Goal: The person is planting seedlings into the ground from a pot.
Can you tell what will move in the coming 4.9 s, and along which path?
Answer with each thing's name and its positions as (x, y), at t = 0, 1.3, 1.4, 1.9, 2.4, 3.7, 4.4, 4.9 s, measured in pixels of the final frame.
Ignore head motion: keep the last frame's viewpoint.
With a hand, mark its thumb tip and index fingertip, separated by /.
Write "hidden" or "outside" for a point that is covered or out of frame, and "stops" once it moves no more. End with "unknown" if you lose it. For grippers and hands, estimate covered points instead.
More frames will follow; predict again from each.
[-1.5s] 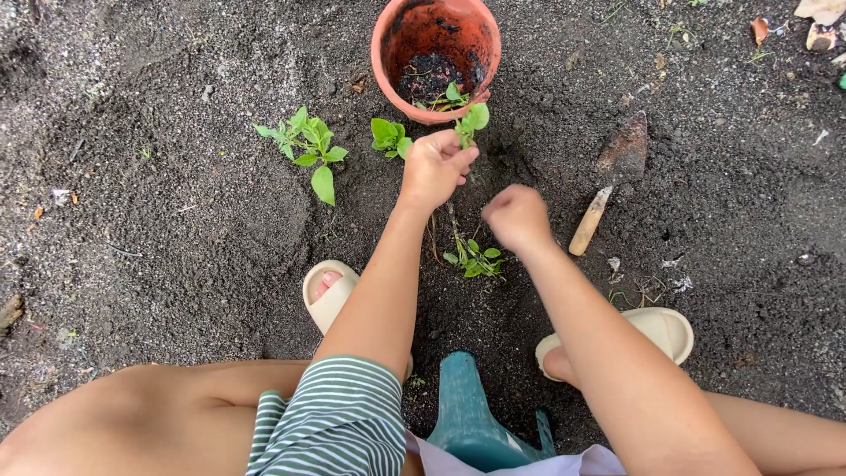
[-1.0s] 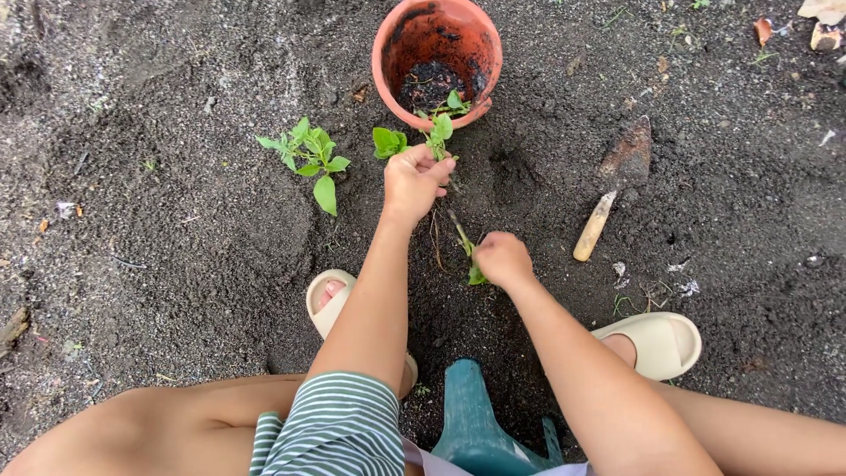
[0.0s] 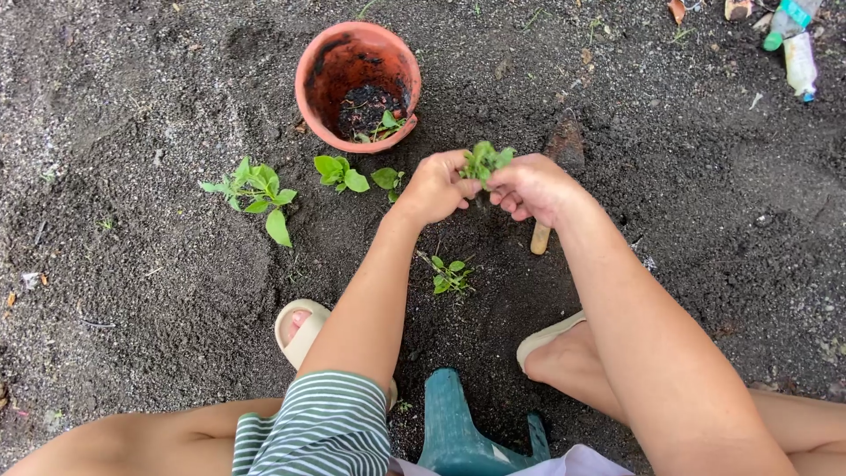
metal trowel with wooden handle: (560, 165) (502, 176) (481, 194) (479, 200) (537, 189) (480, 149) (487, 200) (513, 227)
small bunch of green seedlings: (484, 167) (446, 164) (443, 165) (445, 172) (454, 186) (461, 191) (451, 182) (456, 186)
left hand: (477, 184)/(484, 169) (444, 175)/(441, 159) (442, 177)/(439, 160) (447, 181)/(447, 168) (452, 191)/(452, 181) (456, 198)/(455, 187) (448, 187)/(443, 186) (453, 187)/(447, 184)
right hand: (492, 180)/(494, 186) (502, 226)/(516, 221) (485, 237)/(497, 233) (485, 243)/(498, 238) (519, 226)/(537, 197) (506, 197)/(493, 167) (484, 244)/(497, 213) (501, 269)/(513, 244)

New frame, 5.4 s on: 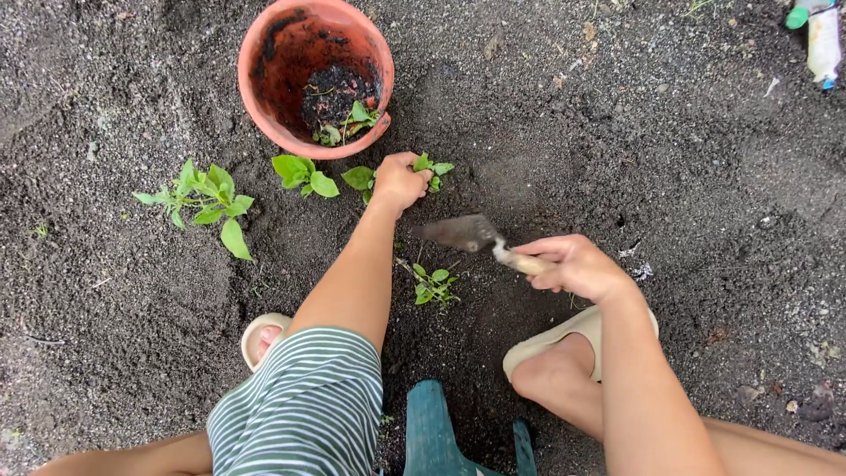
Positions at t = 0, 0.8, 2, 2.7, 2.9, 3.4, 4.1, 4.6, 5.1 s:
metal trowel with wooden handle: (489, 243) (516, 201) (450, 134) (405, 227) (407, 203) (448, 233) (490, 243) (502, 249) (544, 222)
small bunch of green seedlings: (432, 171) (439, 181) (433, 165) (428, 158) (425, 156) (421, 145) (425, 170) stops
leafy seedling bunch with long stems: (432, 284) (432, 284) (432, 284) (432, 284) (432, 284) (432, 284) (432, 284) (445, 287) (432, 239)
left hand: (428, 174)/(427, 170) (439, 204)/(440, 169) (465, 202)/(446, 170) (476, 170)/(453, 163) (473, 173)/(451, 164) (464, 159)/(445, 151) (397, 245)/(393, 236) (427, 283)/(440, 265) (424, 236)/(425, 231)
right hand: (533, 278)/(514, 244) (529, 248)/(529, 222) (516, 155)/(479, 138) (447, 272)/(439, 252) (432, 234)/(421, 235) (457, 263)/(457, 239) (499, 285)/(500, 263) (496, 294)/(507, 272) (524, 272)/(538, 252)

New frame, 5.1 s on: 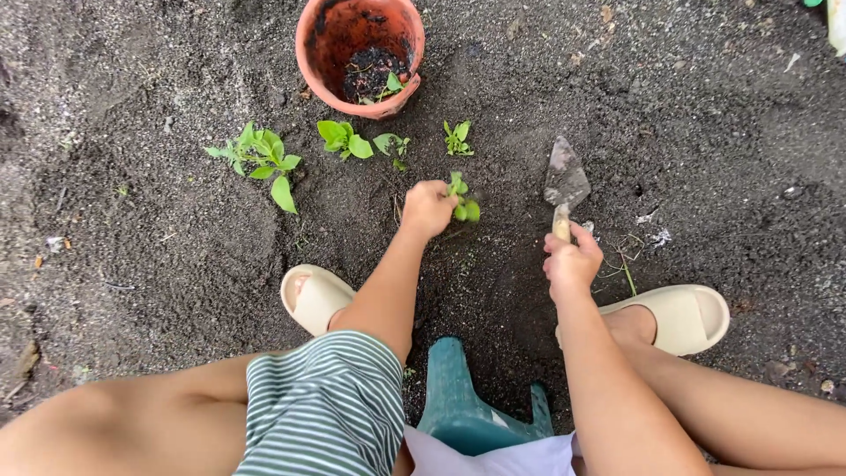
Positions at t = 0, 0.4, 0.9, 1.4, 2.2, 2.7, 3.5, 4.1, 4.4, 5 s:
metal trowel with wooden handle: (564, 193) (567, 187) (559, 183) (551, 178) (539, 177) (532, 185) (572, 175) (533, 178) (531, 184) (590, 155)
leafy seedling bunch with long stems: (460, 202) (423, 187) (452, 205) (455, 208) (458, 203) (462, 194) (466, 199) (469, 199) (478, 205) (475, 223)
left hand: (452, 204)/(453, 201) (421, 188)/(417, 194) (447, 203)/(449, 208) (449, 204)/(450, 211) (453, 204)/(453, 212) (456, 197)/(458, 204) (462, 199)/(465, 205) (461, 199)/(462, 208) (467, 206)/(464, 206) (458, 232)/(459, 220)
right hand: (546, 240)/(560, 223) (571, 208)/(581, 204) (532, 162)/(533, 169) (578, 203)/(567, 199) (547, 154)/(545, 165) (543, 199)/(540, 199) (590, 165)/(595, 178) (548, 190)/(548, 198) (534, 204)/(533, 195) (631, 192)/(615, 183)

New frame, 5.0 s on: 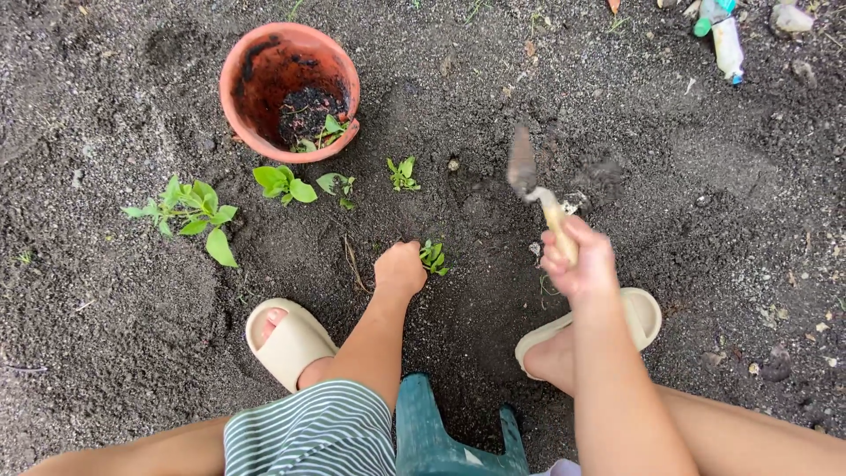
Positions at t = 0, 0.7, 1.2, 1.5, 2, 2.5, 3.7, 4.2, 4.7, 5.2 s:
metal trowel with wooden handle: (533, 188) (486, 202) (466, 207) (476, 216) (486, 196) (519, 168) (507, 200) (480, 213) (500, 209) (490, 208)
right hand: (573, 221)/(558, 212) (498, 196)/(497, 201) (470, 207)/(469, 214) (475, 215)/(474, 211) (507, 229)/(498, 217) (567, 190)/(555, 180) (527, 197)/(524, 197) (471, 175)/(478, 174) (527, 206)/(521, 203) (492, 189)/(500, 192)

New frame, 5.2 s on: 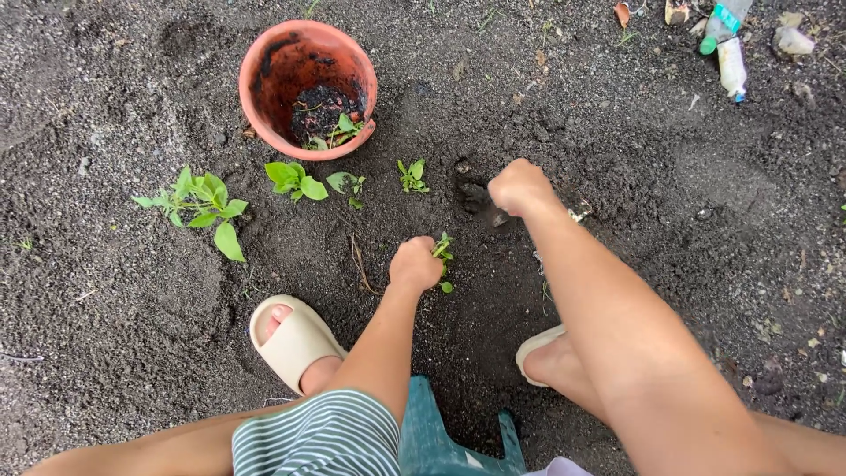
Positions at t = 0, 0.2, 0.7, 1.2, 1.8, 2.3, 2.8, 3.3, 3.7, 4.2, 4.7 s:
metal trowel with wooden handle: (498, 216) (496, 212) (491, 203) (492, 214) (498, 207) (502, 201) (515, 200) (500, 233) (512, 269) (503, 263) (503, 263)
leafy seedling bunch with long stems: (443, 257) (443, 256) (438, 257) (439, 261) (439, 256) (444, 188) (439, 192) (417, 163) (396, 164) (382, 156) (419, 156)
thin green seedling sprig: hidden hidden hidden hidden hidden (439, 270) (439, 270) (439, 270) (439, 270) (429, 265) (443, 196)
left hand: (432, 265)/(433, 261) (431, 266)/(433, 262) (430, 262)/(431, 255) (428, 259)/(427, 255) (424, 256)/(426, 249) (427, 199)/(431, 192) (423, 200)/(428, 193) (428, 164)/(423, 170) (404, 163)/(397, 173) (392, 158)/(384, 166) (424, 171)/(417, 171)
right hand: (502, 196)/(510, 200) (475, 190)/(488, 191) (490, 194)/(497, 196) (491, 208)/(496, 215) (493, 211)/(503, 213) (504, 212)/(518, 217) (531, 227)/(531, 237) (533, 244)/(536, 254) (533, 266)/(545, 261) (450, 279)/(447, 272) (458, 177)/(455, 175)

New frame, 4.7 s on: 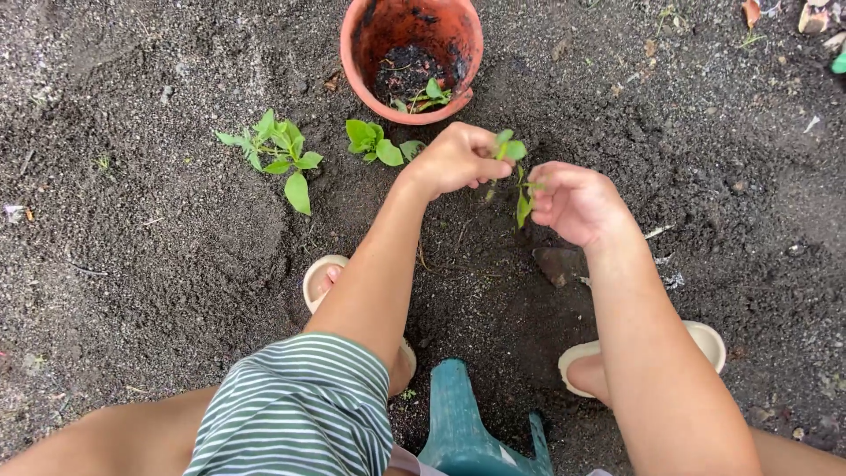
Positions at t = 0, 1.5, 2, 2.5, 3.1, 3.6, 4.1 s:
leafy seedling bunch with long stems: (506, 152) (577, 155) (603, 152) (612, 141) (607, 139) (589, 139) (554, 89)
small broad-leaved seedling: (432, 91) hidden (413, 60) (434, 62) (593, 131) (575, 148) (517, 100)
left hand: (509, 169)/(500, 167) (420, 104)/(422, 107) (399, 61)/(404, 58) (438, 49)/(438, 54) (576, 146)/(588, 115) (566, 141)/(570, 120) (406, 76)/(413, 77)
right hand: (545, 181)/(541, 178) (562, 173)/(557, 170) (589, 166)/(582, 162) (596, 158)/(589, 154) (575, 160)/(582, 138) (555, 150)/(562, 137) (531, 96)/(531, 89)

